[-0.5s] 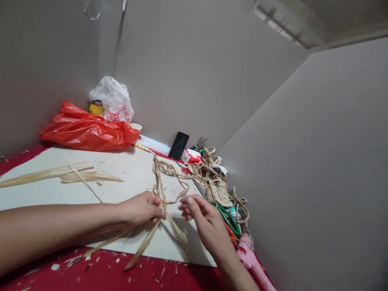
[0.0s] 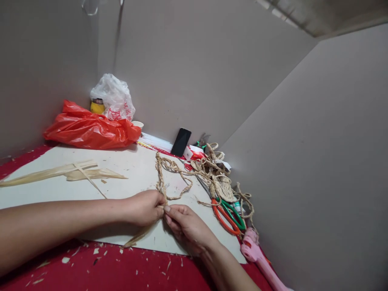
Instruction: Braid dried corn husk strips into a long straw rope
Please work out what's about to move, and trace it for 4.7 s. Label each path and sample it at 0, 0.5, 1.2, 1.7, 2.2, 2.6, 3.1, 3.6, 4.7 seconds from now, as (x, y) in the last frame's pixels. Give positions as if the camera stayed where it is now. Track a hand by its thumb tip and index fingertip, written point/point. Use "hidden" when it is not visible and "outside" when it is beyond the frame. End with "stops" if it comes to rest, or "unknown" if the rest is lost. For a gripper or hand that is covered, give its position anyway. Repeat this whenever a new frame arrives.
left hand: (164, 213)/(164, 220) (169, 229)/(170, 224) (165, 209)/(164, 220) (164, 214)/(160, 221) (169, 218)/(162, 222) (175, 215)/(170, 222) (162, 214)/(157, 221) unknown
right hand: (166, 204)/(170, 222) (163, 206)/(170, 227) (167, 212)/(168, 222) (170, 216)/(174, 231) (166, 239)/(171, 257) (171, 206)/(167, 219) (165, 208)/(169, 225) (165, 212)/(165, 220) (166, 215)/(171, 230)

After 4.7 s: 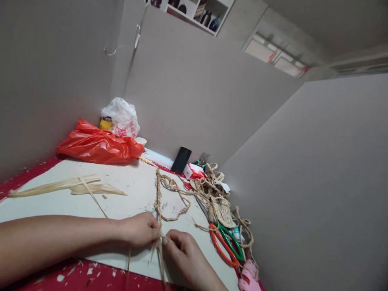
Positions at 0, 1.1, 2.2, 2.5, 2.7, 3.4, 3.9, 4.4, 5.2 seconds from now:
braided corn husk rope: (159, 202) (159, 201) (159, 200) (159, 199) (158, 199) (159, 202) (156, 203) (162, 177) (201, 153)
left hand: (158, 238)/(153, 244) (166, 240)/(161, 250) (163, 222)/(162, 235) (161, 236)/(157, 250) (158, 237)/(155, 249) (162, 237)/(158, 241) (154, 238)/(153, 242) (153, 209)/(151, 213) (149, 174)/(147, 181)
right hand: (162, 238)/(166, 254) (161, 231)/(158, 253) (163, 232)/(161, 244) (159, 234)/(158, 250) (157, 239)/(154, 254) (166, 250)/(173, 269) (165, 177)/(165, 178) (170, 153)/(170, 158) (262, 119)/(258, 118)

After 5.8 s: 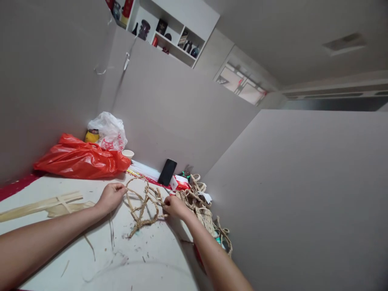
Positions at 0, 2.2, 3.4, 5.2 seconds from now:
braided corn husk rope: (145, 209) (164, 221) (158, 203) (172, 203)
left hand: (129, 189)/(128, 194) (121, 183)/(121, 187) (150, 204)/(148, 213) (142, 201)/(137, 208)

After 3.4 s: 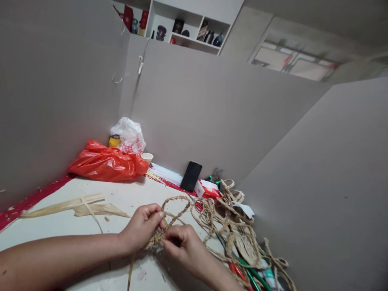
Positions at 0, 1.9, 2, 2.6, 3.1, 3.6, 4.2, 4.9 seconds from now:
braided corn husk rope: (176, 212) (195, 213) (196, 216) (174, 213) (173, 209) (169, 210) (164, 207) (168, 212)
left hand: (166, 212)/(164, 222) (158, 208)/(153, 215) (160, 212)/(155, 219) (169, 233)/(167, 241) (172, 236)/(178, 242) (162, 228)/(173, 227) (162, 230)/(164, 229) (160, 229)/(160, 231)
right hand: (164, 243)/(165, 255) (271, 206)/(276, 213) (259, 204)/(263, 200) (180, 210)/(178, 210) (179, 225)/(182, 234) (177, 212)/(176, 214) (166, 218)/(163, 215) (174, 218)/(178, 223)

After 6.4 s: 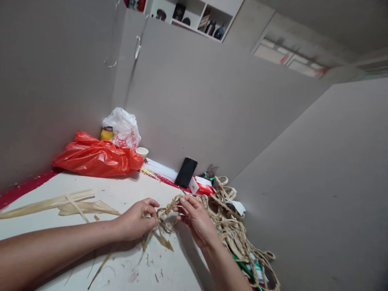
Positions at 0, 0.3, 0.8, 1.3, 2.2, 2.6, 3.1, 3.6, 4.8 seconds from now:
braided corn husk rope: (169, 210) (172, 199) (161, 194) (160, 194) (161, 192) stops
left hand: (155, 222)/(155, 229) (169, 207)/(167, 212) (162, 194)/(161, 192) (161, 193)/(161, 194) (162, 195)/(159, 193) (164, 195)/(160, 194) (165, 195)/(160, 197) stops
right hand: (180, 198)/(182, 201) (171, 179)/(174, 186) (160, 177)/(161, 176) (162, 202)/(161, 196) (158, 199)/(158, 200) (160, 199)/(160, 203) (166, 198)/(167, 205) (158, 199)/(167, 205) (165, 198)/(166, 206)

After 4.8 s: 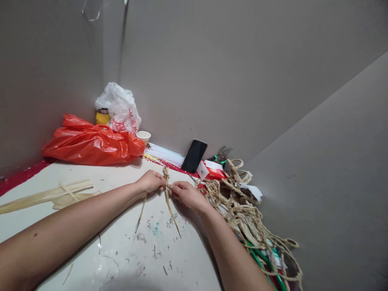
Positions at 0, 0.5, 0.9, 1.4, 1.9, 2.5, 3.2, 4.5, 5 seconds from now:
braided corn husk rope: (167, 179) (166, 176) (168, 181) (167, 177) (167, 178) (166, 178) (167, 180) (164, 187) (164, 187)
thin corn husk strip: (75, 197) (75, 197) (75, 197) (75, 197) (75, 197) (75, 197) (75, 197) (79, 222) (78, 197)
left hand: (168, 184)/(167, 187) (167, 186)/(167, 186) (169, 184)/(168, 185) (167, 184)/(166, 183) (168, 187)/(171, 190) (167, 189)/(165, 194) (166, 181)/(166, 188) (69, 193)/(64, 193) (83, 184)/(81, 184)
right hand: (170, 186)/(172, 195) (163, 191)/(161, 195) (152, 213)/(158, 219) (166, 180)/(164, 188) (167, 185)/(167, 193) (168, 187)/(174, 194) (169, 185)/(171, 191) (166, 189)/(169, 196) (166, 189)/(170, 196)

